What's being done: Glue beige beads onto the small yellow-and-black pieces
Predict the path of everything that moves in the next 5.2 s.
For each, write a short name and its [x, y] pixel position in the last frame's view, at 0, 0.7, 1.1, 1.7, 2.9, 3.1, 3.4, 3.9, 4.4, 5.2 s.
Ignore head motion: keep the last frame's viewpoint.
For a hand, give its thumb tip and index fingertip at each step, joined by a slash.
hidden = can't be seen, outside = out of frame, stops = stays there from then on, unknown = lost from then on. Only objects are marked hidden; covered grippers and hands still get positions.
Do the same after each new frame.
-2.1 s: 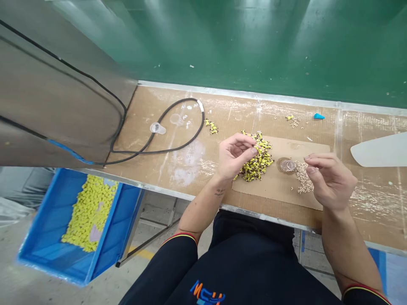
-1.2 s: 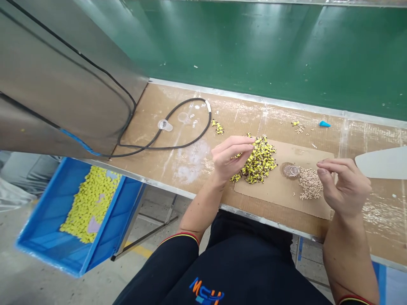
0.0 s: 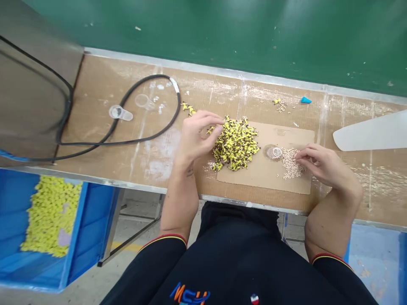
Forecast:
tiny beige bead: hidden hidden hidden hidden hidden [281, 166] [278, 171] [277, 167] [277, 165] [282, 152]
left hand: [221, 128]/[225, 127] [239, 139]/[241, 140] [236, 136]/[241, 138] [234, 131]/[248, 129] [259, 162]/[261, 162] [277, 176]/[278, 172] [276, 172]/[276, 170] [276, 171]/[273, 172] [276, 170]/[275, 170] [246, 139]/[247, 131]
right hand: [297, 160]/[296, 164] [300, 160]/[302, 163] [298, 160]/[301, 163] [302, 156]/[295, 157] [293, 162]/[294, 163] [279, 171]/[279, 169] [276, 174]/[287, 166] [274, 172]/[276, 171] [278, 166]/[277, 167] [283, 153]/[283, 156]

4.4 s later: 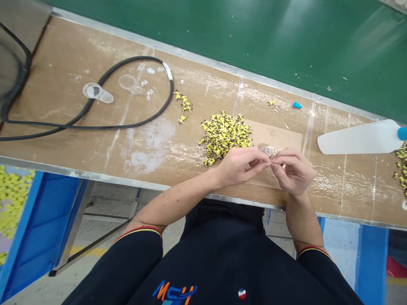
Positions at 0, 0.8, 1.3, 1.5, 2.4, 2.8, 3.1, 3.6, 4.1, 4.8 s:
small yellow-and-black piece: hidden hidden [247, 130] [247, 132] [264, 156] [266, 156] [264, 151] [269, 154] [269, 160] [269, 160]
tiny beige bead: [270, 162] [273, 152] [272, 153] [274, 151] [282, 157] [283, 157] [282, 158] [284, 159] [273, 161] [271, 160]
left hand: [270, 167]/[268, 166] [244, 134]/[245, 127] [250, 137]/[249, 125] [252, 139]/[250, 127] [267, 159]/[263, 156] [270, 162]/[260, 158] [271, 159]/[259, 155] [268, 162]/[268, 154] [268, 163]/[271, 161] [266, 161]/[269, 161]
right hand: [271, 163]/[270, 164] [275, 152]/[274, 156] [275, 153]/[273, 156] [277, 152]/[276, 155] [282, 156]/[281, 159] [282, 157]/[280, 160] [282, 159]/[281, 161] [284, 159]/[282, 163] [274, 162]/[273, 165] [271, 161]/[271, 165]

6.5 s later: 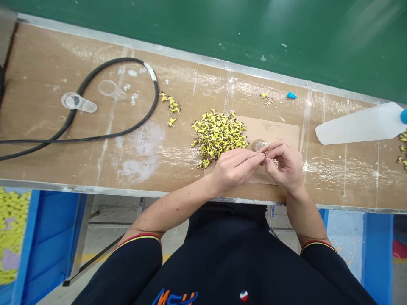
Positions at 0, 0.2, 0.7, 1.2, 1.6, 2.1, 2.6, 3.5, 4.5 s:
small yellow-and-black piece: [265, 155] [265, 155] [267, 163] [259, 157] [162, 99] hidden hidden hidden hidden
tiny beige bead: hidden hidden hidden hidden hidden hidden hidden [286, 149] [276, 163]
left hand: [261, 161]/[265, 160] [261, 162]/[265, 161] [264, 168]/[268, 168] [249, 156]/[252, 157] [159, 104]/[162, 103] [191, 120]/[197, 111] [219, 133]/[221, 132] [225, 131]/[221, 129] [258, 163]/[259, 158]
right hand: [263, 158]/[266, 163] [263, 159]/[266, 164] [268, 168]/[267, 168] [279, 167]/[277, 165] [300, 142]/[304, 137] [306, 140]/[303, 143] [279, 150]/[275, 147] [287, 151]/[291, 154] [272, 164]/[275, 164]

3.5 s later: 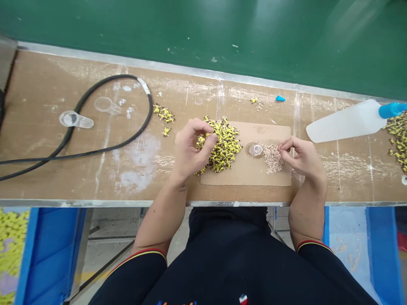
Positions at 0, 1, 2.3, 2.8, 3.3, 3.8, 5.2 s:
tiny beige bead: [279, 150] [268, 164] [270, 147] [262, 149] [262, 149] [270, 147] [286, 146]
left hand: [216, 137]/[213, 135] [251, 165]/[251, 161] [218, 143]/[224, 140] [222, 145]/[226, 145] [219, 140]/[223, 143] [206, 130]/[219, 127] [250, 166]/[245, 167]
right hand: [280, 151]/[283, 155] [265, 165]/[268, 165] [271, 147]/[271, 151] [265, 149]/[264, 153] [265, 149]/[264, 153] [271, 147]/[270, 150] [289, 147]/[286, 147]

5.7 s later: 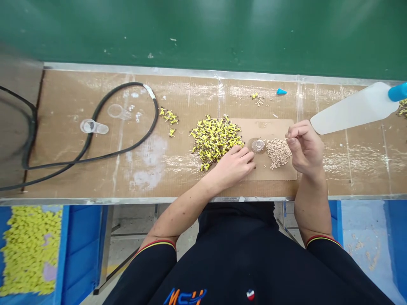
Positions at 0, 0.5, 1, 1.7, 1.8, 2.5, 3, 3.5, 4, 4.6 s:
small yellow-and-black piece: [258, 160] [258, 159] [260, 156] [257, 154] [257, 154] [257, 154] [253, 154] [252, 152] [166, 118] hidden
tiny beige bead: [286, 139] [271, 154] [261, 155] [259, 154] [258, 154] hidden hidden hidden hidden hidden
left hand: [250, 164]/[247, 167] [261, 163]/[260, 158] [261, 159]/[263, 154] [256, 157]/[257, 155] [256, 158]/[257, 156] [254, 157]/[256, 157] [253, 158]/[245, 154] [253, 156]/[245, 153] [167, 120]/[167, 119] [218, 139]/[221, 135]
right hand: [289, 139]/[285, 142] [271, 155]/[270, 157] [261, 157]/[260, 159] [259, 154]/[258, 156] [258, 154]/[258, 156] [256, 153]/[259, 159] [254, 154]/[258, 160] [254, 153]/[257, 159] [297, 133]/[294, 132] [282, 143]/[279, 141]

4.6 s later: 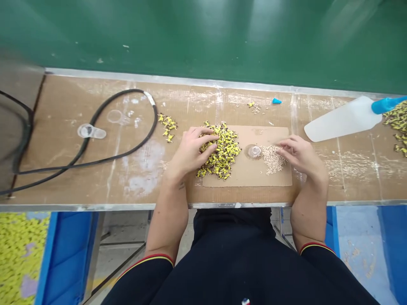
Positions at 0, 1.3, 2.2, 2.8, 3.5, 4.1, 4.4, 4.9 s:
small yellow-and-black piece: hidden hidden [249, 165] [244, 161] [239, 149] [239, 153] [246, 157] [257, 162]
tiny beige bead: hidden [266, 160] [256, 166] [255, 162] [260, 152] [261, 151] [264, 150] [260, 160]
left hand: [215, 145]/[219, 141] [246, 161]/[251, 169] [258, 172]/[257, 168] [255, 163]/[254, 166] [243, 153]/[240, 140] [244, 153]/[247, 152] [247, 156]/[252, 153] [256, 166]/[257, 163]
right hand: [277, 150]/[275, 148] [264, 162]/[266, 155] [257, 166]/[255, 169] [256, 163]/[254, 165] [263, 152]/[260, 154] [263, 151]/[261, 153] [265, 151]/[264, 154] [261, 160]/[261, 162]

